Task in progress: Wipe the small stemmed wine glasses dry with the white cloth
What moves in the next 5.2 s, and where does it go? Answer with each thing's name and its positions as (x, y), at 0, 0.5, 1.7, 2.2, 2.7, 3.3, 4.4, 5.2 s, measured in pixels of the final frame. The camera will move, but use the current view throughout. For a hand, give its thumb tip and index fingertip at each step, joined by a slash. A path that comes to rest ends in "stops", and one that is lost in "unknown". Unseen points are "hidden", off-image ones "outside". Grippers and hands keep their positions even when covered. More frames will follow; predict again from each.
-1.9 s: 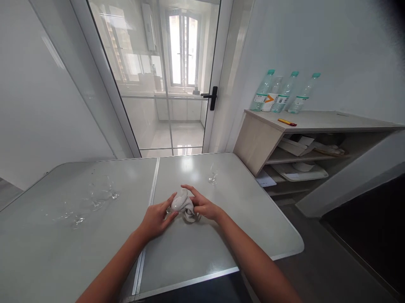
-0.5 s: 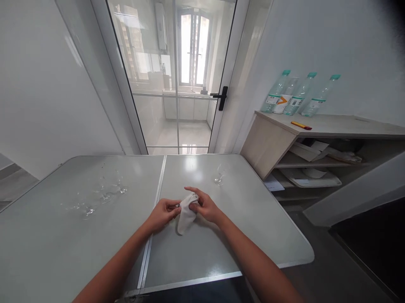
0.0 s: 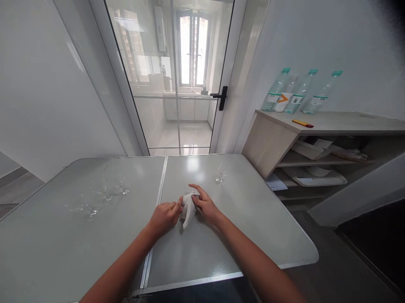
white cloth: (189, 208) (190, 208) (188, 213) (188, 212) (190, 211) (191, 204) (191, 207) (203, 187)
small stemmed wine glass: (187, 201) (187, 201) (187, 207) (183, 206) (185, 208) (188, 200) (187, 212) (187, 198)
left hand: (180, 208)/(185, 200) (183, 205)/(183, 198) (184, 206)/(186, 212) (179, 203)/(171, 217) (182, 203)/(178, 216) (181, 201)/(185, 204) (186, 213)/(179, 221) (181, 204)/(178, 207)
right hand: (191, 197)/(188, 186) (191, 202)/(189, 195) (188, 212)/(190, 202) (188, 214)/(184, 196) (189, 213)/(187, 201) (191, 201)/(194, 190) (192, 209)/(186, 201) (207, 192)/(201, 184)

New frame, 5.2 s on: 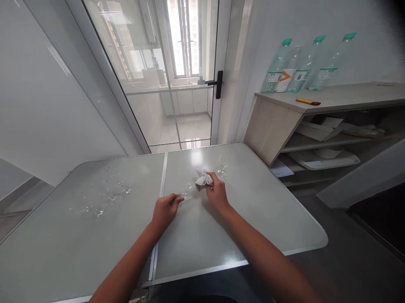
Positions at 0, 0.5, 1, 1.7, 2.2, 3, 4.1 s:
white cloth: (203, 180) (191, 207) (199, 183) (190, 189) (192, 188) (186, 188) (197, 188)
small stemmed wine glass: (188, 193) (189, 206) (194, 201) (183, 194) (180, 192) (178, 190) (177, 195)
left hand: (182, 198)/(180, 201) (179, 210)/(184, 213) (187, 205)/(185, 203) (182, 199)/(186, 200) (182, 196)/(180, 186) (180, 197)/(175, 188) (184, 201)/(176, 187)
right hand: (207, 185)/(201, 177) (193, 214)/(188, 200) (198, 185)/(197, 186) (182, 201)/(183, 201) (186, 197)/(189, 200) (185, 197)/(187, 201) (193, 189)/(190, 183)

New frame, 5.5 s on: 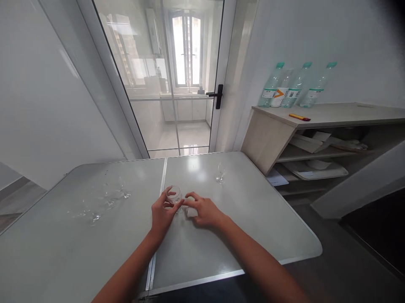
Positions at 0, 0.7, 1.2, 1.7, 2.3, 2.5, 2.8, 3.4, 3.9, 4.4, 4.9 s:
white cloth: (190, 210) (189, 210) (205, 193) (199, 197) (191, 205) (185, 207) (185, 197) (199, 191) (191, 192) (188, 204) (187, 203)
small stemmed wine glass: (176, 198) (184, 188) (205, 173) stops
small stemmed wine glass: (106, 199) (106, 199) (106, 199) (106, 199) (114, 194) (120, 191) (153, 190) (179, 197) (182, 201) (184, 205) (184, 207)
left hand: (181, 200)/(172, 187) (182, 198)/(172, 186) (175, 194)/(174, 191) (129, 191)/(123, 190) (130, 189)/(119, 193) (127, 190)/(123, 191) (156, 191)/(155, 186) (174, 205)/(173, 194) (177, 208)/(176, 196) (178, 210)/(180, 200) (179, 210)/(180, 213)
right hand: (196, 216)/(182, 205) (196, 216)/(184, 203) (211, 197)/(204, 184) (198, 200)/(193, 191) (193, 196)/(190, 195) (192, 200)/(192, 199) (196, 195)/(195, 195) (204, 184)/(208, 196) (193, 206)/(192, 184) (192, 195)/(185, 197) (194, 207)/(185, 198)

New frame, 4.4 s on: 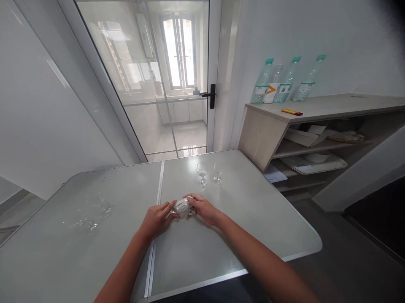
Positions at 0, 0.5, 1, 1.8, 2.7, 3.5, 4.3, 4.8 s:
white cloth: (185, 207) (183, 206) (186, 204) (185, 204) (188, 207) (200, 185) (188, 207) (193, 214)
small stemmed wine glass: (180, 209) (179, 211) (183, 208) (182, 207) (184, 212) (179, 202) (184, 208) (192, 214)
left hand: (176, 214)/(178, 203) (176, 214)/(178, 217) (181, 209)/(177, 221) (180, 208)/(176, 221) (180, 207)/(180, 221) (177, 209)/(178, 202) (180, 212)/(174, 209) (183, 218)/(182, 222)
right hand: (187, 198)/(182, 200) (189, 210)/(181, 201) (191, 200)/(185, 196) (190, 199)/(185, 193) (195, 202)/(188, 202) (201, 188)/(201, 182) (190, 216)/(182, 219) (190, 199)/(191, 206)

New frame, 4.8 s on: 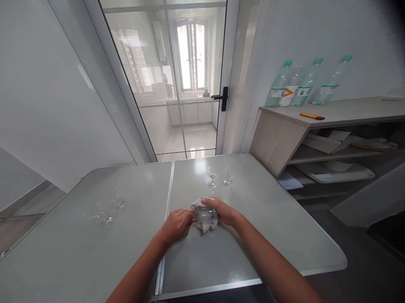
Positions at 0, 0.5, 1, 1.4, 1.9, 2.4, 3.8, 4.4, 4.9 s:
white cloth: (204, 215) (201, 194) (203, 206) (201, 200) (197, 203) (194, 214) (200, 201) (206, 201) (192, 221)
small stemmed wine glass: (203, 215) (195, 196) (200, 211) (198, 200) (191, 199) (187, 202) (189, 205) (185, 204) (182, 199)
left hand: (194, 218)/(192, 222) (192, 201)/(181, 207) (197, 218)/(193, 219) (198, 209)/(193, 214) (192, 205)/(194, 210) (182, 197)/(184, 192) (195, 214)/(187, 196) (191, 209)/(181, 194) (189, 201)/(180, 190)
right hand: (202, 200)/(201, 207) (200, 198)/(200, 183) (198, 199)/(202, 208) (209, 188)/(195, 191) (191, 206)/(192, 205) (198, 201)/(189, 211) (203, 194)/(200, 198) (205, 206)/(203, 202) (200, 229)/(187, 222)

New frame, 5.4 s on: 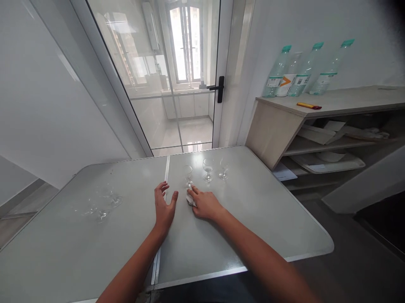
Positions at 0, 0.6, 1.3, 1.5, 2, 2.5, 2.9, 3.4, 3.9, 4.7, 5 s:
white cloth: (190, 199) (192, 192) (193, 192) (192, 194) (186, 204) (179, 197) (187, 192) (184, 196) (187, 196) stops
small stemmed wine glass: (96, 212) (96, 212) (96, 212) (96, 212) (89, 211) (133, 203) (174, 198) (180, 199) (182, 200) (185, 197) (186, 198)
left hand: (177, 191)/(168, 184) (171, 190)/(169, 187) (151, 188)/(152, 185) (121, 207)/(119, 202) (104, 206)/(81, 210) (148, 201)/(138, 184) (181, 202)/(174, 188) (182, 206)/(181, 194) (183, 205)/(181, 193) (182, 205)/(183, 193) (185, 206)/(185, 193)
right hand: (196, 207)/(188, 190) (196, 198)/(191, 186) (197, 198)/(192, 189) (197, 199)/(192, 192) (187, 195)/(181, 192) (192, 186)/(185, 182) (186, 198)/(183, 181) (186, 194)/(183, 179) (191, 199)/(183, 186) (194, 186)/(187, 177) (192, 186)/(187, 178)

